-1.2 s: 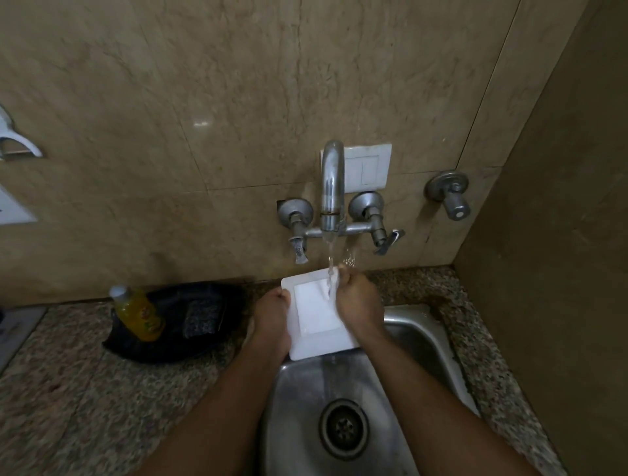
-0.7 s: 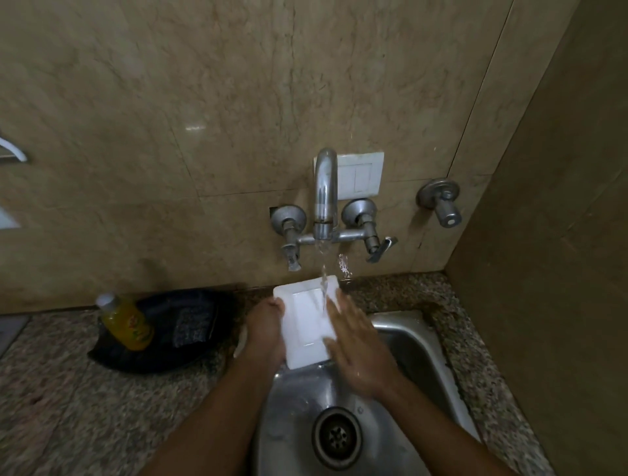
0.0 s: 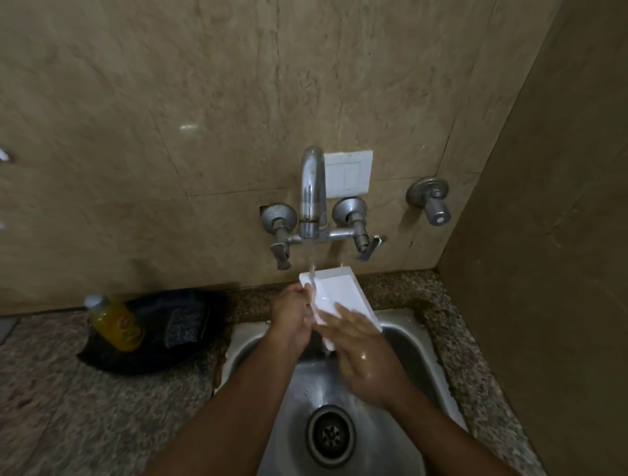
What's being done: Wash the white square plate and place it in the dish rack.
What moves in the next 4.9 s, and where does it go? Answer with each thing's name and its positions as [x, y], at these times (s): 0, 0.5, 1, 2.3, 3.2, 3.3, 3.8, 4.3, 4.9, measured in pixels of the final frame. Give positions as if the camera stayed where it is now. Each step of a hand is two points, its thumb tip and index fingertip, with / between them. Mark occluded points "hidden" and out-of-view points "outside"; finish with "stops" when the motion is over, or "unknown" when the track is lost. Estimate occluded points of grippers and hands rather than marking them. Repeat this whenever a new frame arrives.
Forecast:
white square plate: [339, 302] [330, 331] [309, 306] [318, 325] [296, 347] [294, 352] [278, 369] [280, 361] [290, 349]
chrome tap lever handle: [372, 247] [372, 247] [372, 247] [375, 246] [369, 260] [369, 260] [367, 249] [360, 260] [360, 260]
left hand: [310, 289]/[319, 287] [304, 305]/[309, 303] [279, 307]/[284, 308] [298, 323]/[304, 306] [271, 345]/[272, 314] [268, 349]/[270, 318] [248, 367]/[252, 334] [251, 361]/[255, 329] [249, 352]/[249, 345]
right hand: [340, 347]/[318, 317] [361, 324]/[349, 311] [336, 305]/[329, 301] [356, 243]/[356, 253] [320, 341]/[314, 330] [329, 329]/[321, 319] [360, 246]/[362, 257] [328, 359]/[306, 351] [327, 359]/[323, 338]

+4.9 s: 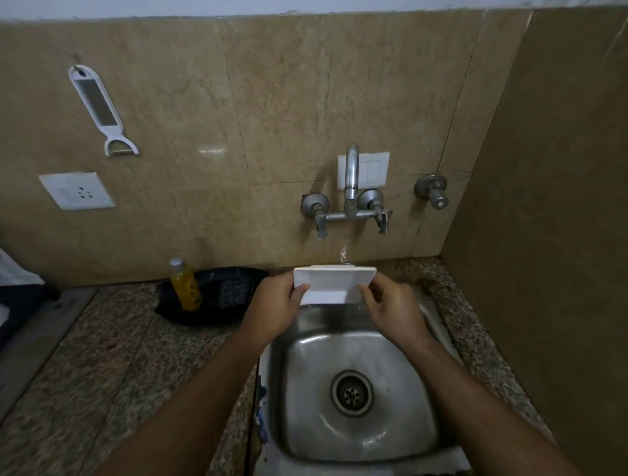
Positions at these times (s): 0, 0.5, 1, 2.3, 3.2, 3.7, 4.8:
white square plate: [334, 284] [336, 294] [339, 286] [294, 306] outside outside outside
left hand: [305, 284]/[303, 283] [309, 290]/[303, 294] [306, 288]/[297, 294] [265, 302]/[258, 319] outside outside outside
right hand: [361, 288]/[357, 277] [361, 295]/[359, 286] [366, 289]/[363, 284] [325, 296]/[318, 277] outside outside outside

